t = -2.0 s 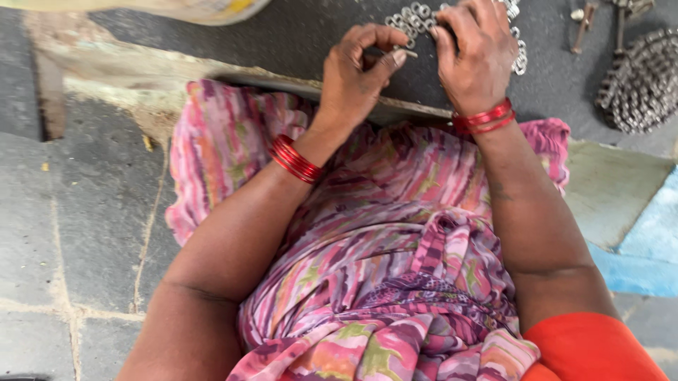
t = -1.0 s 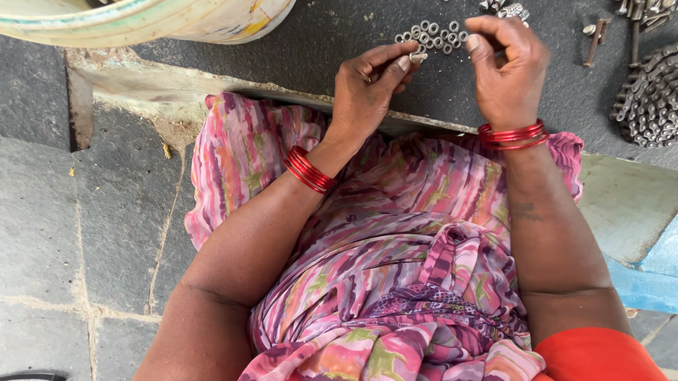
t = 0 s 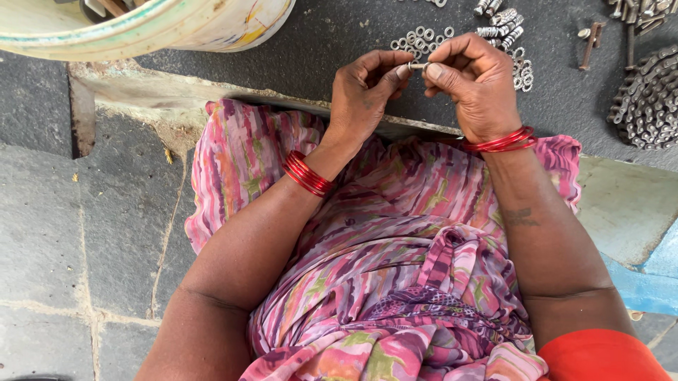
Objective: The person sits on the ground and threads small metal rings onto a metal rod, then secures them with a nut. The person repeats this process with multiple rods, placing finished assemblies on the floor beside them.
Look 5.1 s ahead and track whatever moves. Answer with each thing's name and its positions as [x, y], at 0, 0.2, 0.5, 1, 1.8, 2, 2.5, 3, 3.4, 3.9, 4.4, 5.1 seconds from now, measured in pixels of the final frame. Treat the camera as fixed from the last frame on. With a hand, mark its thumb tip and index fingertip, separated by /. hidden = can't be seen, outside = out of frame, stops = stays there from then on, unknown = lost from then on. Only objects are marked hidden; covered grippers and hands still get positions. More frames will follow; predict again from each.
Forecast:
short threaded metal rod: [416, 66] [417, 67] [420, 61] [409, 49] [420, 65] stops
small metal ring: hidden hidden hidden hidden hidden hidden [451, 50] [449, 53] [433, 64] [421, 67] hidden hidden
left hand: [406, 68]/[410, 58] [408, 70]/[411, 60] [404, 65]/[409, 53] [395, 58]/[399, 42] [408, 72]/[409, 62] stops
right hand: [433, 67]/[437, 59] [433, 67]/[434, 56] [450, 53]/[447, 43] [449, 63]/[451, 59] [438, 57]/[443, 54] [425, 69]/[429, 52] [462, 49]/[461, 38] [457, 66]/[461, 60] [439, 62]/[444, 57] [423, 71]/[424, 60] [465, 51]/[463, 37] [450, 70]/[456, 68]

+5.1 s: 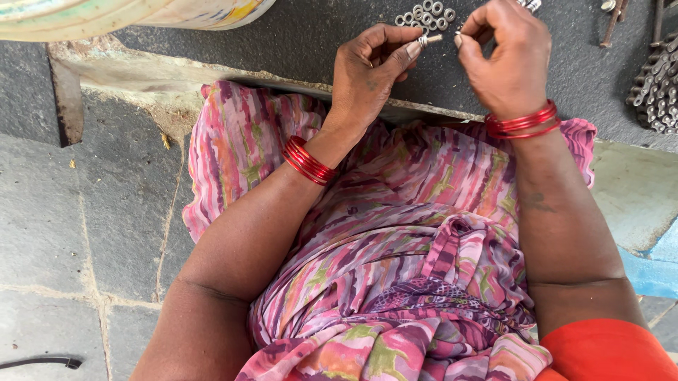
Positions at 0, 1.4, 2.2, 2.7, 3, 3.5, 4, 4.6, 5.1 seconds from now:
right hand: [467, 42]/[474, 40] [461, 24]/[454, 8] [456, 31]/[457, 24] [451, 36]/[446, 28] [472, 17]/[475, 10] [455, 34]/[458, 26] [451, 28]/[452, 28] [446, 38]/[453, 35] [442, 37]/[453, 33]

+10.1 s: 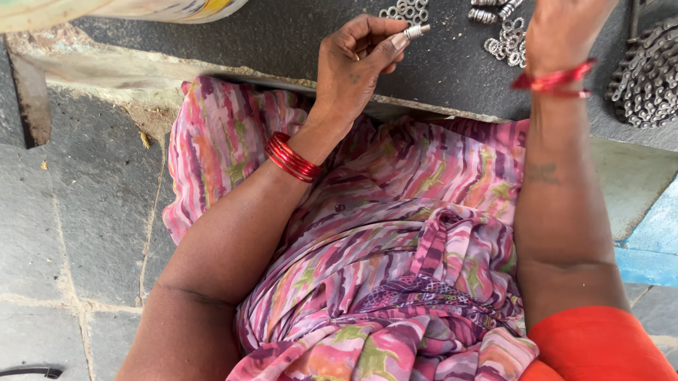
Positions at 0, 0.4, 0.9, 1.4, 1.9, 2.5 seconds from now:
small metal nut: hidden [427, 19] [427, 27] [429, 43] [429, 32] [427, 37]
left hand: [400, 38]/[402, 27] [394, 35]/[398, 24] [400, 41]/[404, 34] stops
right hand: outside [430, 22]/[434, 10] [430, 31]/[429, 19] [431, 29]/[437, 50] [437, 31]/[440, 30] [431, 38]/[437, 42]

